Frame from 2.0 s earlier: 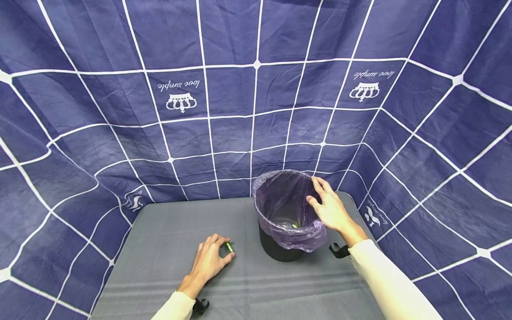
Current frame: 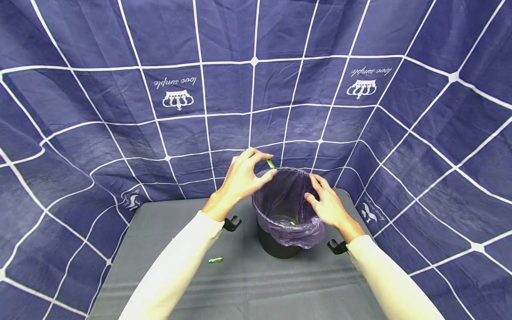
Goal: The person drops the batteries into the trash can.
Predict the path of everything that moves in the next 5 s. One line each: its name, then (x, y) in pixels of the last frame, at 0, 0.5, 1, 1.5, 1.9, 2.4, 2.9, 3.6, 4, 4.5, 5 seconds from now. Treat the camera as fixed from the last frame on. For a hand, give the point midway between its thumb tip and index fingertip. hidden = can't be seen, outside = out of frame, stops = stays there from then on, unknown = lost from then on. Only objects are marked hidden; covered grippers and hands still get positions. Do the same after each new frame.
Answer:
left hand: (271, 165) (276, 165) (272, 170) (261, 176) (248, 185) (233, 198) (224, 220) (218, 249) (217, 262) (215, 263) (214, 265)

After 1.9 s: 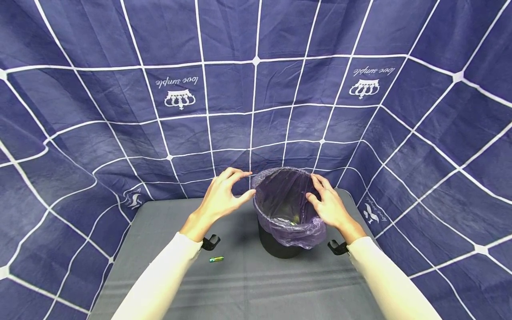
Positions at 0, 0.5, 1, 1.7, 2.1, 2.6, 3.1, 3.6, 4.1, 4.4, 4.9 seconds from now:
green battery: (216, 260) (216, 260) (216, 260) (216, 260) (216, 260) (216, 260) (214, 260) (215, 256) (221, 245) (224, 237) (231, 221)
left hand: (249, 184) (234, 198) (225, 220) (219, 248) (218, 261) (216, 262) (215, 265) (216, 260) (222, 247) (225, 239) (231, 222)

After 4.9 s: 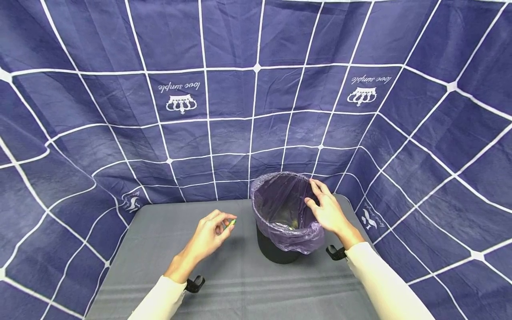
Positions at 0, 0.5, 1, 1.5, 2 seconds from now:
green battery: (230, 224) (240, 204) (262, 179) (274, 171) hidden
left hand: (230, 226) (240, 205) (263, 179) (275, 171) (273, 173)

